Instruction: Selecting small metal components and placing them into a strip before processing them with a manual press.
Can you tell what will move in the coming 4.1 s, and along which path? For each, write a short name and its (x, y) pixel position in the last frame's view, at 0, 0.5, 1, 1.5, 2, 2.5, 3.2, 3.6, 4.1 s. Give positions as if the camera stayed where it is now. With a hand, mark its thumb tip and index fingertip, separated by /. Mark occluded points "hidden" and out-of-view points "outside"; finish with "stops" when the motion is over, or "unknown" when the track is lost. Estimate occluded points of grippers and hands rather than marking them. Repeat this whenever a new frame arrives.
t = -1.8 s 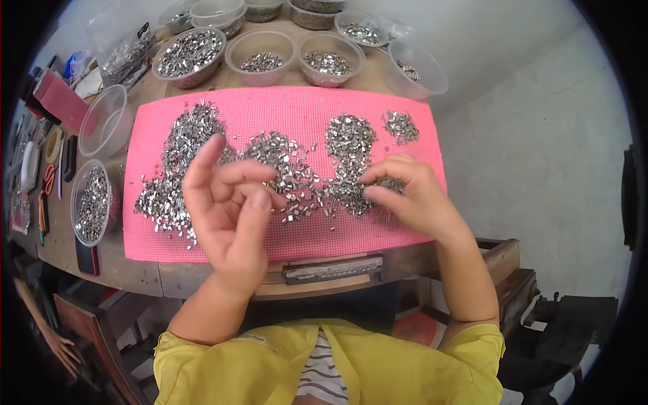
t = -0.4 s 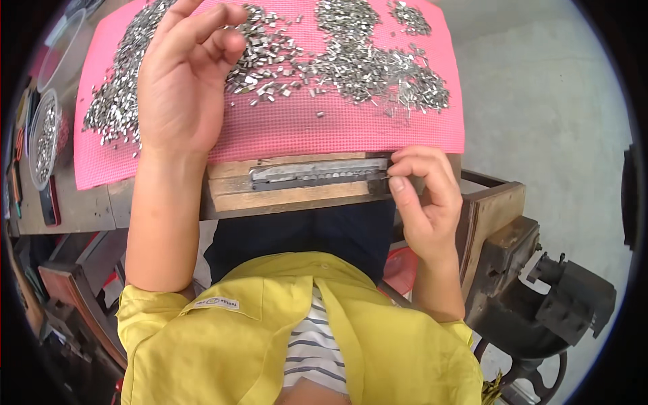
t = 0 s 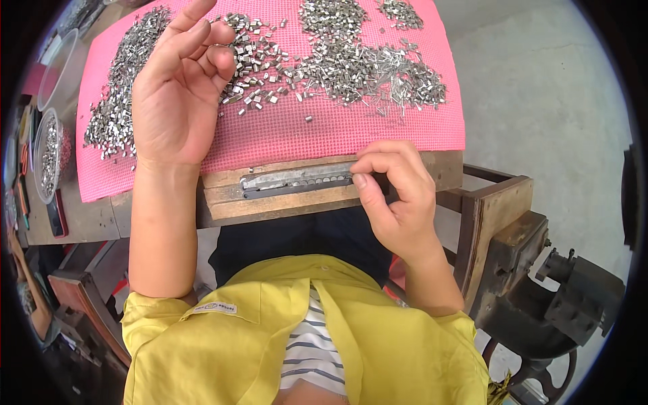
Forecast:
hinged dark steel jig: (310, 180) (310, 180) (310, 180) (310, 180) (310, 180) (310, 180) (310, 180) (340, 178) (364, 231)
left hand: (185, 35)/(210, 2) (186, 36)/(214, 3) (190, 38)/(217, 6) (277, 83)/(282, 52) (306, 111)/(318, 98) (310, 112)/(334, 85) (296, 91)/outside (322, 197)/(371, 126) (349, 243)/(436, 231)
right hand: (358, 178)/(360, 171) (356, 182)/(357, 174) (354, 181)/(352, 173) (393, 152)/(397, 144) (367, 129)/(370, 125) (366, 183)/(371, 178) (351, 182)/(357, 174) (381, 187)/(378, 161) (394, 239)/(369, 215)

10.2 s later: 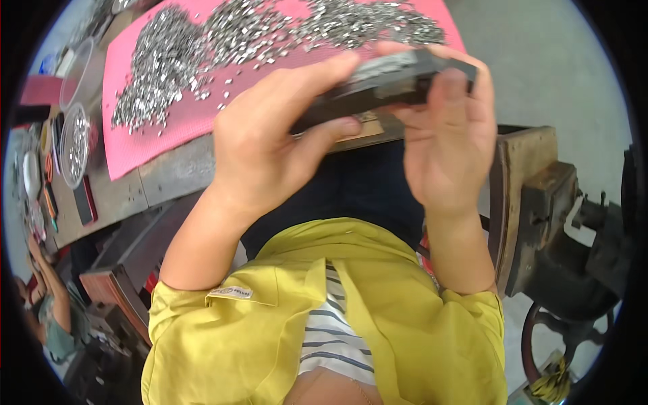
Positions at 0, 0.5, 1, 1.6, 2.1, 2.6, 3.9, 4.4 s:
hinged dark steel jig: (380, 86) (372, 93) (247, 102) (272, 115) (344, 90) stops
assembled metal link strip: hidden hidden hidden (341, 110) (361, 108) (351, 103) outside outside
left hand: (351, 124)/(354, 64) (367, 111)/(365, 75) (152, 127)/(177, 87) (160, 149)/(140, 136) (322, 117)/(346, 78) (295, 101)/(312, 67) (266, 92)/(273, 77) (266, 7)/(261, 3)
right hand: (460, 77)/(423, 42) (463, 78)/(440, 66) (409, 87)/(415, 92) (393, 99)/(395, 84) (358, 126)/(355, 96) (362, 104)/(367, 88) outside outside

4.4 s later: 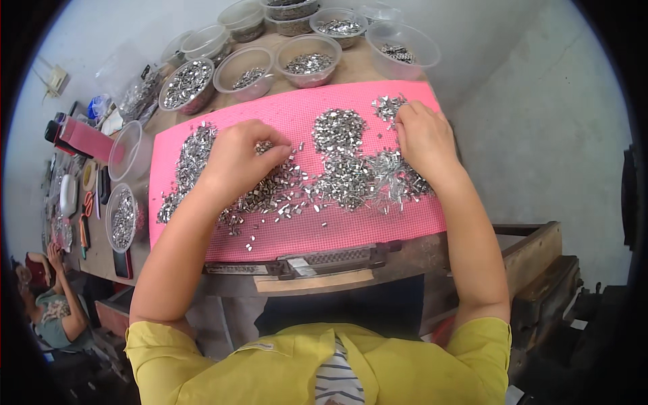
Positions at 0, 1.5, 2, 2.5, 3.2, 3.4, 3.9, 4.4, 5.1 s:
small silver link: hidden (400, 235) (378, 245) (365, 251) hidden hidden hidden hidden hidden
left hand: (285, 153)/(282, 146) (320, 233)/(326, 226) (328, 235)/(326, 231) (335, 252)/(336, 244) (344, 260)/(349, 250) (336, 247)/(335, 215) (299, 152)/(302, 141) (306, 139)/(304, 135) (302, 136)/(292, 132)
right hand: (400, 125)/(403, 121) (405, 234)/(404, 231) (381, 244)/(381, 239) (370, 251)/(371, 247) (369, 261)/(366, 250) (375, 252)/(371, 239) (375, 141)/(375, 139) (366, 121)/(369, 120) (402, 169)/(398, 163)

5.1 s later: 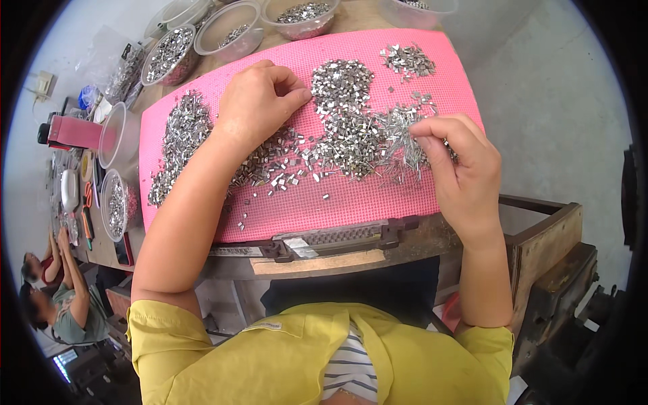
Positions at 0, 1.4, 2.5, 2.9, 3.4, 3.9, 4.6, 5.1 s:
left hand: (303, 96)/(291, 92) (350, 243)/(351, 236) (276, 243)/(271, 225) (197, 232)/(189, 223) (200, 234)/(191, 224) (204, 235)/(196, 225) (202, 227)/(200, 219) (199, 232)/(193, 229)
right hand: (425, 135)/(420, 128) (366, 250)/(368, 239) (378, 248)/(364, 242) (256, 401)/outside (250, 208)/(245, 206) (241, 208)/(234, 204) (272, 213)/(257, 211) (322, 218)/(315, 214)

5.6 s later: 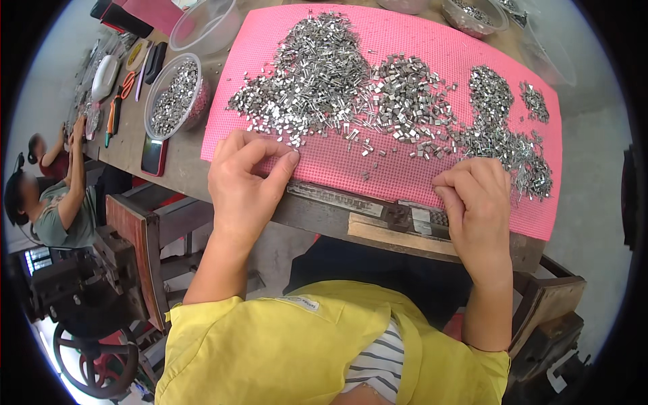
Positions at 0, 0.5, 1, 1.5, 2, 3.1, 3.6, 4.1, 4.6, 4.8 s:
small silver link: hidden (468, 202) (452, 231) (436, 226) hidden hidden hidden hidden hidden hidden
left hand: (290, 158)/(283, 154) (289, 157)/(285, 154) (278, 151)/(276, 144) (277, 149)/(275, 145) (322, 177)/(322, 169) (407, 222)/(418, 216) (409, 224)/(430, 203) (405, 224)/(425, 217) (406, 222)/(422, 214) (404, 220)/(419, 215)
right hand: (443, 188)/(445, 184) (473, 206)/(476, 202) (454, 235)/(461, 230) (441, 228)/(447, 222) (446, 231)/(452, 224) stops

